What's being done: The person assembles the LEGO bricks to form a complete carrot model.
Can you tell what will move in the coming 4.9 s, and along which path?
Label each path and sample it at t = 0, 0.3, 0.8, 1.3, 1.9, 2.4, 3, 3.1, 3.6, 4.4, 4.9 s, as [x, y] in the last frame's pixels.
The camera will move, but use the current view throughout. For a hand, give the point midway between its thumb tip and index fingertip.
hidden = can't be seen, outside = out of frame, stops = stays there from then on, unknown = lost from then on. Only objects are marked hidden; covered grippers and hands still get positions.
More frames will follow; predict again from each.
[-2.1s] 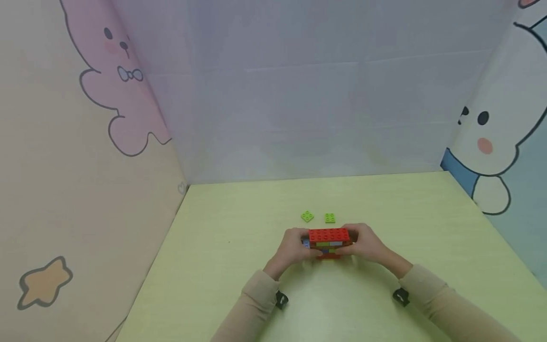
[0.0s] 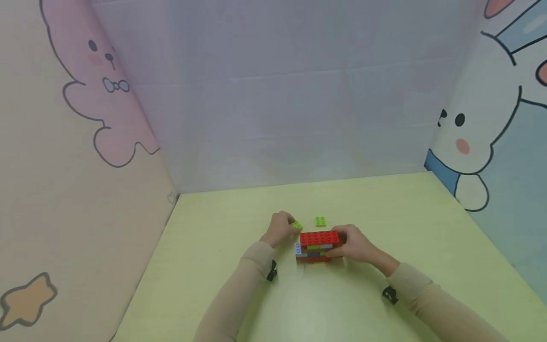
small lime green LEGO plate: [297, 225] [295, 223] [295, 221] [299, 222] [300, 227] [298, 235] stops
left hand: [296, 226] [295, 224] [298, 221] [302, 223] [303, 227] [302, 236] [303, 238] [304, 238] [304, 239] [305, 243] [306, 247]

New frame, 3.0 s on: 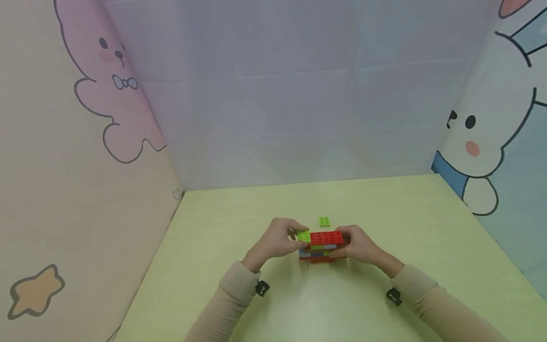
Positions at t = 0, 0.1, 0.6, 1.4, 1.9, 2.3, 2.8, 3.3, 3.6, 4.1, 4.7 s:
left hand: [307, 238] [308, 238] [307, 239] [309, 243] [310, 247] [309, 250] stops
right hand: [327, 249] [327, 249] [327, 249] [327, 249] [327, 249] [326, 250] [345, 250] [337, 228] [332, 224] [323, 222] [324, 224]

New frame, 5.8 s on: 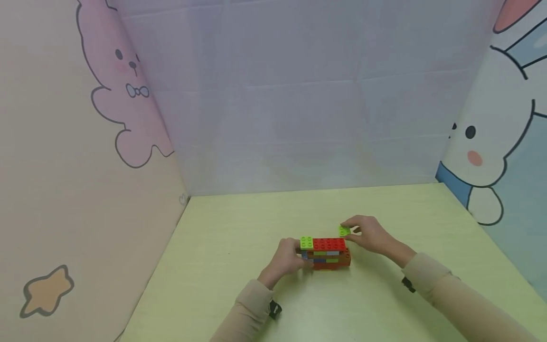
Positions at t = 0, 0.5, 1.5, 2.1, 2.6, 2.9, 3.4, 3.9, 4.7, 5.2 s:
multicolored LEGO carrot model: [326, 254] [325, 253] [324, 250] [325, 250] [324, 251] [324, 251] [324, 250] [324, 250] [323, 250] [322, 243]
small lime green LEGO plate: [307, 243] [306, 242] [305, 239] [305, 239] [305, 239] [304, 239] [304, 239] [305, 239] [304, 238] [303, 226]
left hand: [312, 258] [312, 258] [310, 255] [310, 254] [310, 255] [309, 255] [309, 255] [309, 254] [309, 254] [308, 246]
right hand: [342, 232] [344, 232] [339, 240] [338, 240] [337, 241] [337, 242] [334, 243] [334, 248] [334, 251] [333, 242]

